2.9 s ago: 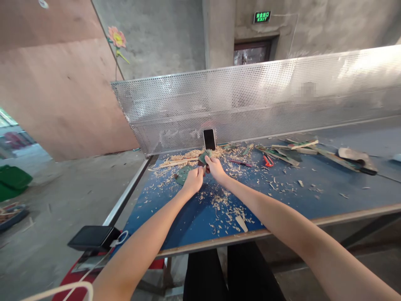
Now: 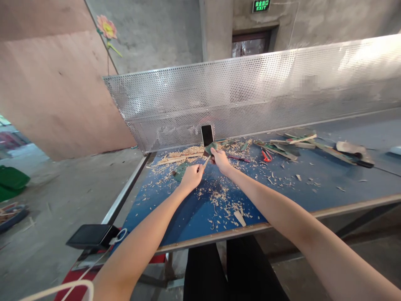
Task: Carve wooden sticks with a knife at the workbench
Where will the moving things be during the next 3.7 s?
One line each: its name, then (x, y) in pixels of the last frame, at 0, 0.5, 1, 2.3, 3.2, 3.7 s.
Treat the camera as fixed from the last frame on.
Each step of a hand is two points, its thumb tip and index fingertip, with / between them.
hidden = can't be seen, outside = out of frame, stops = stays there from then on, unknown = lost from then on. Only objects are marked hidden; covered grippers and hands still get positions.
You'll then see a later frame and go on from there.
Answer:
thin wooden stick: (206, 162) (204, 163) (201, 164) (194, 162) (189, 161) (185, 162)
folded green sandpaper: (211, 149) (206, 152) (202, 154) (199, 154) (194, 166) (191, 169)
left hand: (203, 165)/(202, 175) (201, 164)/(201, 174) (199, 163)/(200, 174) (193, 159)/(193, 160) (187, 152)/(193, 158) (180, 151)/(190, 160)
right hand: (207, 146)/(214, 154) (202, 149)/(209, 158) (201, 150)/(207, 159) (195, 155)/(202, 163) (194, 170)/(196, 171) (192, 173)/(197, 176)

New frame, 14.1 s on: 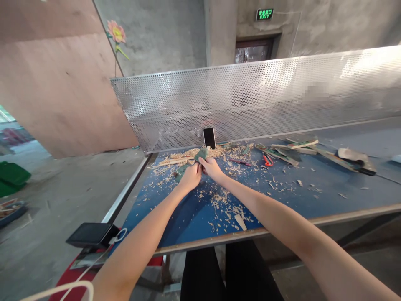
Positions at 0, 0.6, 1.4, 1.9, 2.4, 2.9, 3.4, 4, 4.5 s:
folded green sandpaper: (200, 156) (207, 151) (204, 154) (206, 153) (206, 152) (205, 152) (203, 154) (206, 151) (211, 150)
right hand: (198, 156)/(205, 163) (204, 151)/(211, 160) (200, 154)/(207, 163) (202, 153)/(209, 162) (203, 152)/(208, 163) (202, 153)/(208, 162) (200, 154)/(207, 164) (203, 152)/(210, 161) (207, 149)/(214, 159)

